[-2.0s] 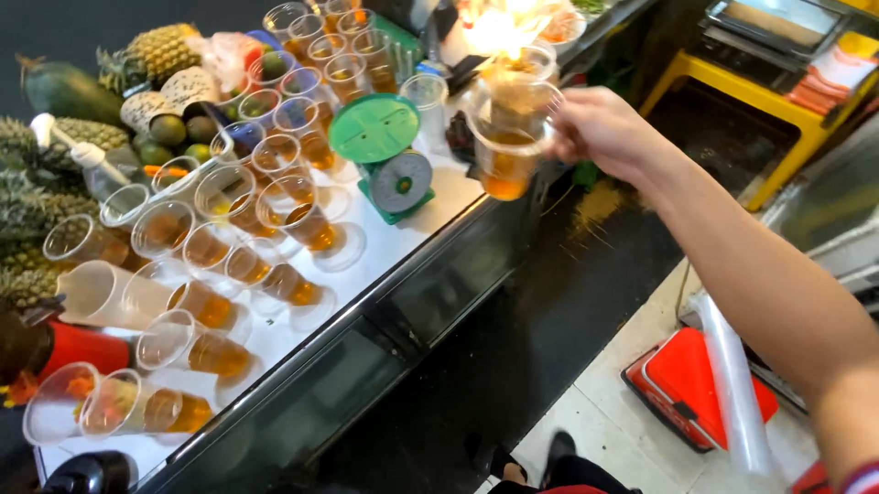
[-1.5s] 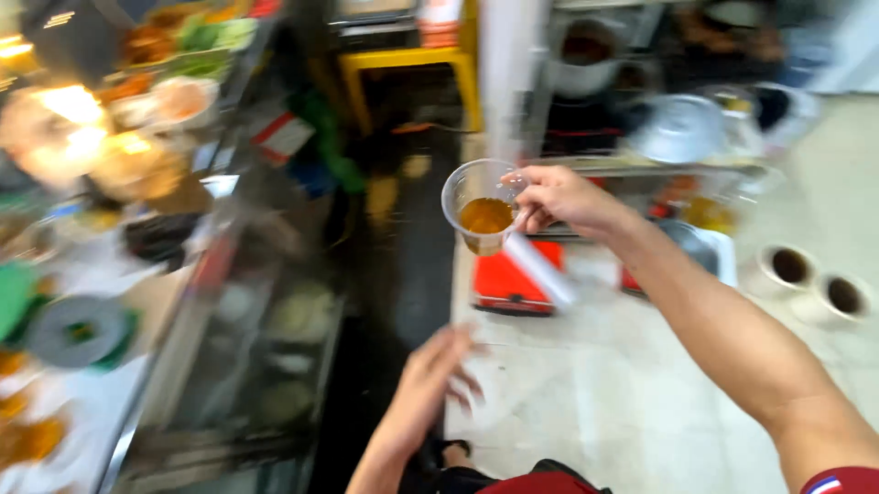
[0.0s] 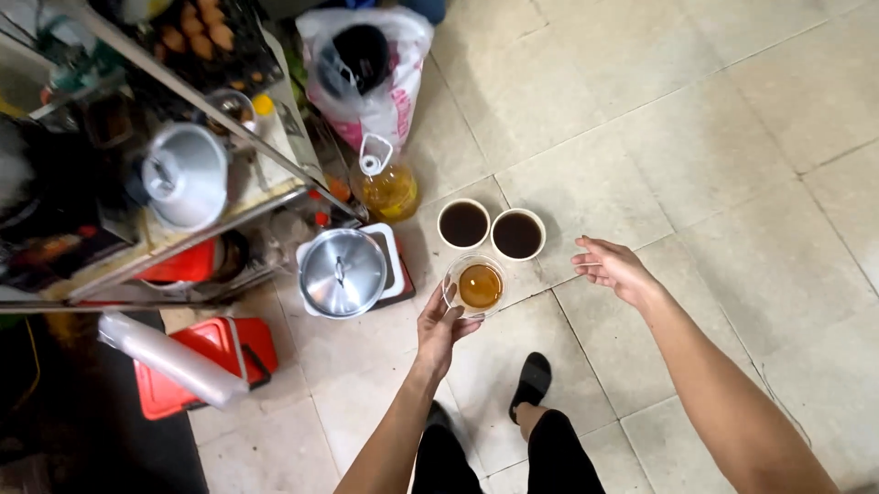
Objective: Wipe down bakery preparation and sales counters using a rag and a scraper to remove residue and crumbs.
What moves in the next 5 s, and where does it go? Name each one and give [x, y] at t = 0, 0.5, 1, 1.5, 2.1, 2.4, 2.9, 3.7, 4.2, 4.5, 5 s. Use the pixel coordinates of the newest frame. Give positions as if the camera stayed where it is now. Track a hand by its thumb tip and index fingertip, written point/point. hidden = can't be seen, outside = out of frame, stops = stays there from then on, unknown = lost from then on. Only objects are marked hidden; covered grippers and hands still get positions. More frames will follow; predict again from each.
clear plastic cup of tea: [475, 285] [481, 284] [486, 268] [488, 263] stops
left hand: [459, 311]/[446, 277] [473, 299]/[463, 280] [478, 277]/[470, 263] [482, 273]/[473, 258] [486, 270]/[478, 255] [486, 271]/[478, 255] [486, 271]/[478, 255] [484, 271]/[476, 255] [483, 270]/[474, 254] [480, 268]/[471, 252] [476, 267]/[470, 251]
right hand: [584, 241]/[576, 242] [542, 247]/[543, 252] [537, 247]/[537, 244] [542, 248]/[542, 245] [550, 251]/[548, 250] stops

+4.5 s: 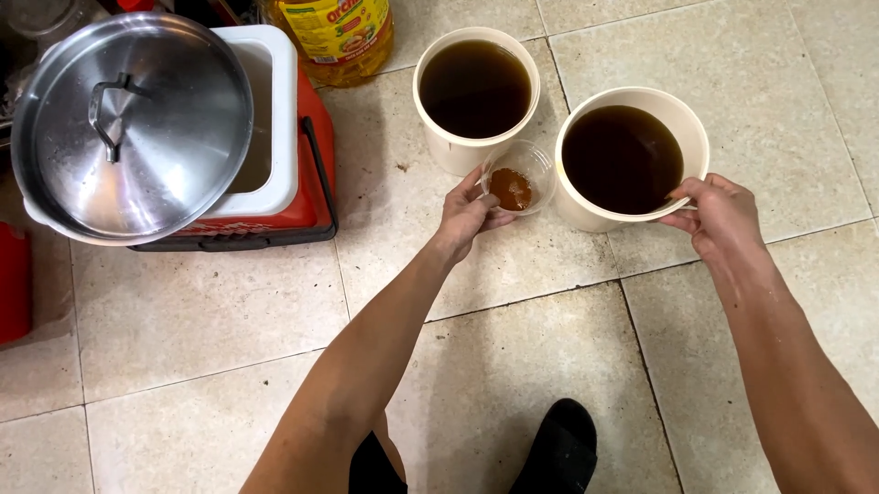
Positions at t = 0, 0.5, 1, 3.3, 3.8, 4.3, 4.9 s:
right hand: [679, 190]/[672, 184] [665, 194]/[656, 188] [660, 196]/[654, 190] unknown

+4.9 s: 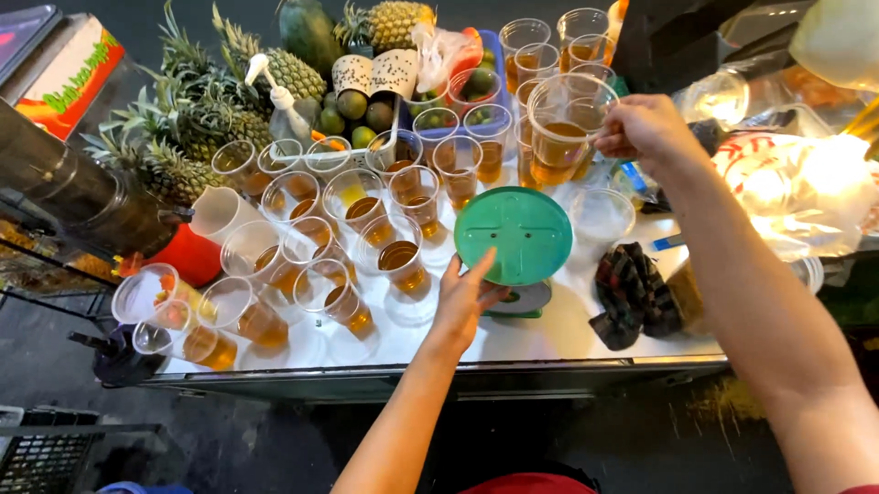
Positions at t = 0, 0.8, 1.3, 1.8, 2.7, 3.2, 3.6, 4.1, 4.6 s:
clear plastic cup of tea: [563, 126] [507, 208] [506, 208] [506, 208] hidden hidden hidden hidden hidden
green kitchen scale: [514, 254] [477, 305] [489, 300] [423, 369] hidden hidden hidden hidden hidden
left hand: [486, 254]/[483, 244] [434, 317]/[439, 297] [431, 305]/[440, 289] [371, 445]/[365, 414] unknown
right hand: [611, 113]/[604, 115] [530, 219]/[540, 207] [546, 219]/[531, 229] [463, 294]/[450, 316] unknown

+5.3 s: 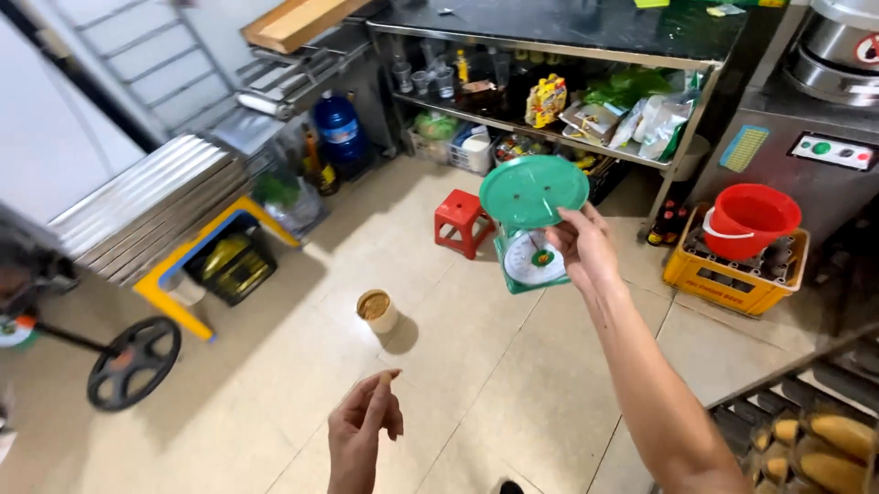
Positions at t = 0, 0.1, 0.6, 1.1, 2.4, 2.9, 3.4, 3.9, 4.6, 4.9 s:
green kitchen scale: [533, 222] [535, 180] [560, 50] outside outside outside hidden hidden hidden hidden
metal spoon: [446, 12] [446, 12] [446, 12] [446, 12] [450, 17] [520, 3] outside [622, 144] outside outside
left hand: [384, 387]/[399, 375] [389, 319]/[402, 312] [431, 117]/[433, 112] [524, 30]/[529, 36] [451, 23]/[455, 29] unknown
right hand: [563, 210]/[560, 198] [564, 173]/[561, 163] [595, 49]/[596, 44] outside outside outside [639, 24]/[633, 38] [587, 173]/[594, 184] outside outside

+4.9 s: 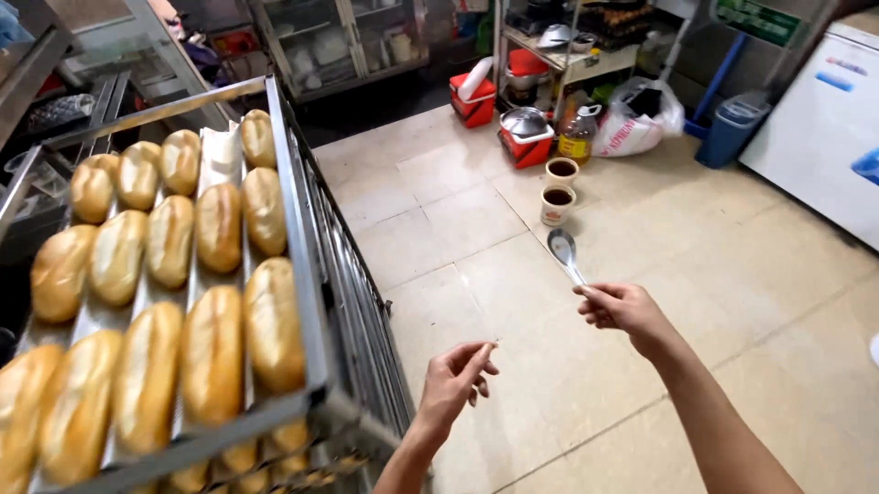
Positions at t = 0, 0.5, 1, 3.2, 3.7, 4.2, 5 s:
metal spoon: [566, 257] [451, 33] outside hidden hidden outside [61, 45]
left hand: [487, 351]/[495, 347] [409, 169]/[416, 171] [380, 57]/[386, 61] unknown
right hand: [587, 290]/[576, 293] [476, 116]/[469, 124] [426, 40]/[422, 49] unknown

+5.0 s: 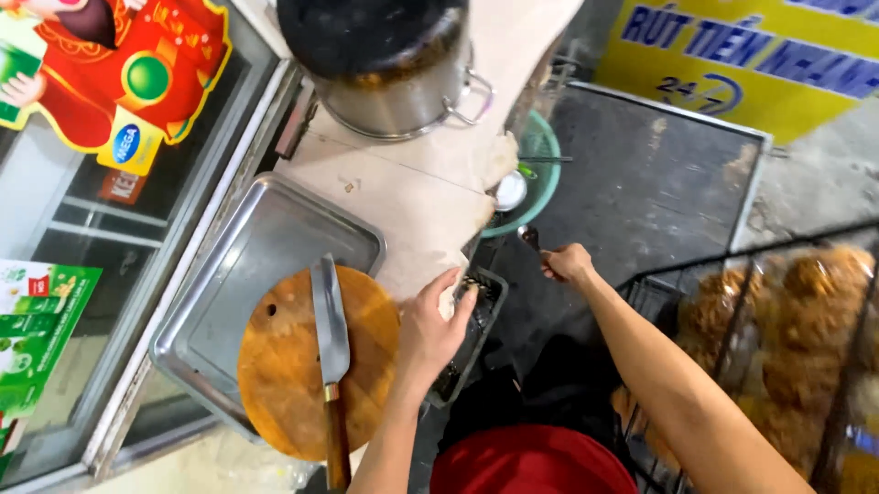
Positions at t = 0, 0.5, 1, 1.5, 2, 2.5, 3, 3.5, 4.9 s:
left hand: [472, 293]/[457, 269] [483, 270]/[444, 244] [449, 274]/[420, 257] outside outside outside outside outside outside
right hand: [540, 251]/[545, 268] [527, 232]/[531, 231] [506, 339]/[517, 342] outside outside outside outside outside outside

